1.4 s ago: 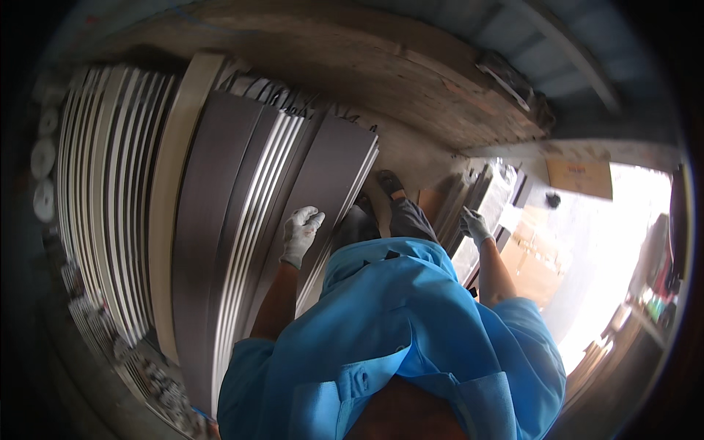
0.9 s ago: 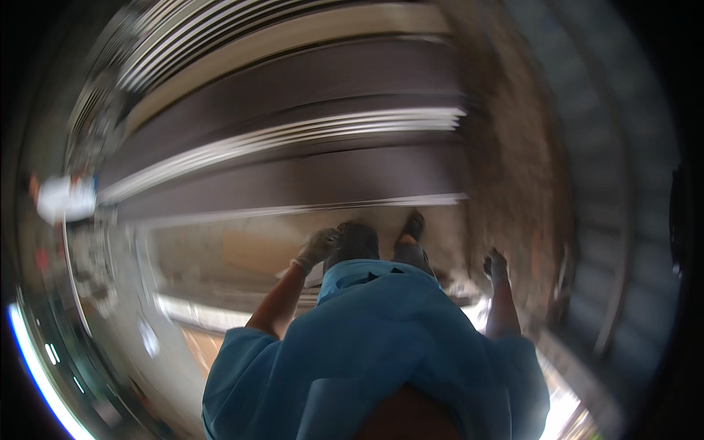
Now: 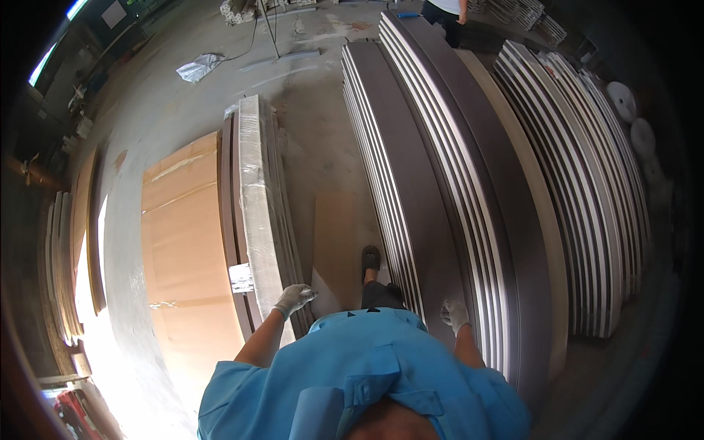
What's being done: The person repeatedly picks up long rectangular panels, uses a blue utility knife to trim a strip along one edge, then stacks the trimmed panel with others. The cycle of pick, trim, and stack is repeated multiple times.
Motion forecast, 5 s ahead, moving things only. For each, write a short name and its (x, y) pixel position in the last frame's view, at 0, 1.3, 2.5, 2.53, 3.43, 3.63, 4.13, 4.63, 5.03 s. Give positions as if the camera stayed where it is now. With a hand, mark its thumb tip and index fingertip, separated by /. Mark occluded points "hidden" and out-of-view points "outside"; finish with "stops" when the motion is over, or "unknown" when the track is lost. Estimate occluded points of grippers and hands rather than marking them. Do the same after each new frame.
left hand: (316, 294)/(310, 293) (260, 100)/(261, 107) (253, 47)/(251, 54) (254, 46)/(252, 53) (266, 37)/(263, 44) (267, 37)/(264, 45) (275, 38)/(275, 43) (285, 9)/(285, 13) outside
right hand: (442, 298)/(444, 305) (376, 103)/(376, 107) (363, 62)/(365, 64) (362, 62)/(364, 64) (360, 70)/(364, 72) (359, 69)/(363, 71) (346, 41)/(350, 44) (341, 8)/(343, 10) outside

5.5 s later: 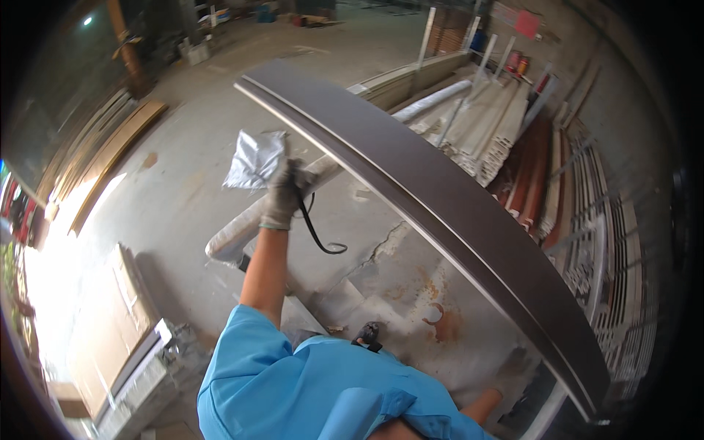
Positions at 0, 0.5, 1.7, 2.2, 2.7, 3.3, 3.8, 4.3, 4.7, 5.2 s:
black rubber seal strip: (303, 207) (306, 222) (287, 246) (194, 266) (230, 229) (279, 260) (286, 294) (332, 318) (281, 340) (438, 397)
long dark brown grooved panel: (440, 198) (463, 212) (363, 262) (385, 276) (453, 349) (450, 352) (434, 333) stops
left hand: (282, 165)/(295, 166) (303, 192)/(317, 193) (241, 223)/(275, 220) (143, 217)/(153, 205) (217, 180)/(229, 185) (258, 214)/(267, 224) (239, 293)/(269, 321) (190, 250)/(230, 251) (383, 434)/(419, 411) (377, 393)/(388, 383)
right hand: (533, 363)/(530, 349) (550, 352)/(548, 342) (531, 398)/(540, 391) (497, 412)/(510, 404) (494, 420)/(499, 415) (497, 422)/(501, 408) (282, 369)/(287, 344) (449, 423)/(445, 422) (395, 429)/(408, 416) outside

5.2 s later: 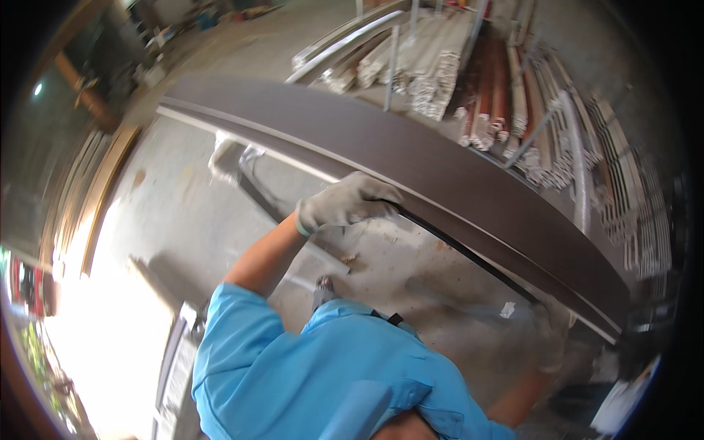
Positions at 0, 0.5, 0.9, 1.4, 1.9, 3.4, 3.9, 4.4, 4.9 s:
black rubber seal strip: (451, 242) (315, 330) (344, 128) (392, 195) (538, 265) (577, 292) (618, 328) (615, 334) (612, 334)
blue utility knife: outside outside outside outside outside (534, 372) (594, 370) (621, 353) (624, 344)
left hand: (378, 218)/(387, 210) (157, 261)/(147, 259) (215, 77)/(214, 72) (247, 108)/(245, 107) (523, 261)/(535, 250) (607, 299)/(608, 296) (617, 325)/(616, 320) (613, 331)/(612, 327) (611, 331)/(609, 329)
right hand: (536, 304)/(538, 301) (479, 327)/(478, 322) (473, 282)/(474, 288) (527, 265)/(533, 257) (542, 293)/(541, 288) (512, 374)/(512, 367) (571, 378)/(571, 367) (614, 346)/(610, 345) (616, 337)/(613, 335)

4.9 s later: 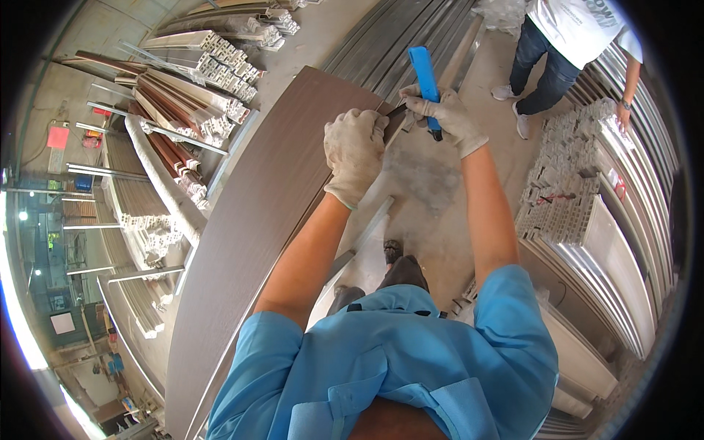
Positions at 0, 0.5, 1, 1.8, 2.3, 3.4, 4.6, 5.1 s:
black rubber seal strip: (394, 112) (383, 102) (339, 173) (369, 124) (337, 176) (316, 224) (287, 263) (274, 301)
blue utility knife: (426, 88) (423, 55) (417, 49) (428, 66) (425, 74) (402, 156) (252, 258) (207, 341)
left hand: (382, 124)/(379, 123) (384, 114)/(376, 88) (382, 117)/(375, 94) (359, 158)/(355, 136) (377, 114)/(376, 94) (296, 264)/(287, 258) (285, 288)/(278, 283) (264, 329)/(264, 314)
right hand: (405, 100)/(403, 98) (393, 80)/(392, 77) (392, 77)/(393, 73) (394, 82)/(395, 77) (391, 85)/(390, 78) (423, 122)/(430, 107) (396, 131)/(408, 122) (324, 246)/(338, 222)

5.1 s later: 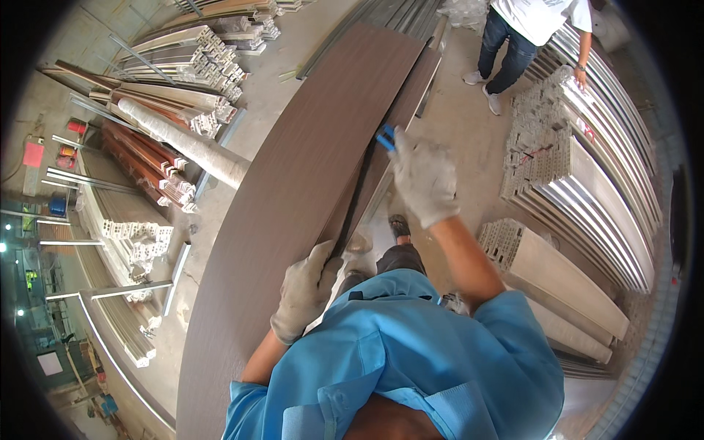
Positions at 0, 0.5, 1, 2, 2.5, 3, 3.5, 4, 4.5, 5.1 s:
black rubber seal strip: (348, 220) (296, 304) (280, 333) (255, 384) (242, 363) (245, 384) (240, 407) (221, 402) (235, 362) (222, 415)
blue utility knife: (388, 140) (410, 100) (396, 117) (316, 314) (356, 209) (319, 264) (246, 403) outside hidden (320, 416)
left hand: (337, 260)/(332, 244) (271, 359)/(269, 358) (270, 366)/(262, 369) (248, 401)/(249, 395) (227, 419)/(225, 420) (236, 420)/(231, 423) (240, 415)/(235, 414) (210, 431)/(211, 433) (203, 417)/(204, 417) outside
right hand: (394, 153)/(404, 131) (412, 109)/(416, 99) (398, 124)/(408, 120) (318, 326)/(325, 306) (358, 218)/(370, 202) (319, 272)/(331, 262) (254, 410)/(252, 400) outside unknown

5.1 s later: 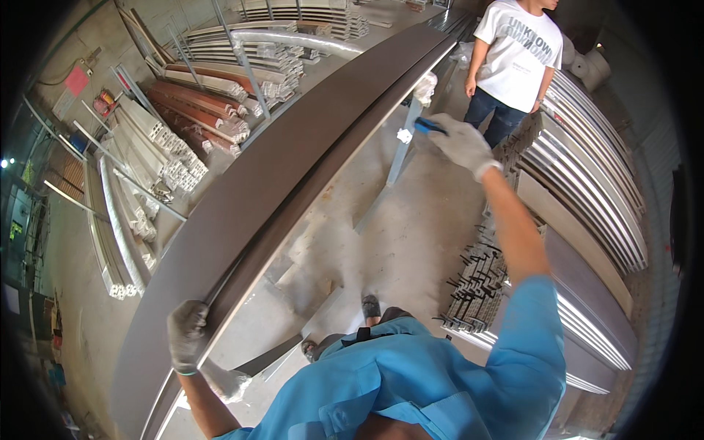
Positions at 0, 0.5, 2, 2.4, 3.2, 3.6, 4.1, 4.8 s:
black rubber seal strip: (259, 236) (260, 265) (210, 327) (180, 373) (189, 357) (183, 382) (160, 407) (159, 409)
blue utility knife: (429, 128) (347, 153) (276, 242) (197, 359) (234, 314) (198, 359) (172, 417) (205, 354)
left hand: (205, 308)/(206, 310) (233, 319)/(227, 321) (173, 394)/(172, 392) (179, 389)/(179, 387) (143, 439)/outside (151, 439)/(147, 439) stops
right hand: (436, 132)/(435, 120) (346, 160)/(355, 157) (276, 250)/(288, 241) (202, 367)/(206, 353) (231, 323)/(240, 305) (199, 367)/(206, 360) (171, 422)/(172, 411) (202, 361)/(207, 347)

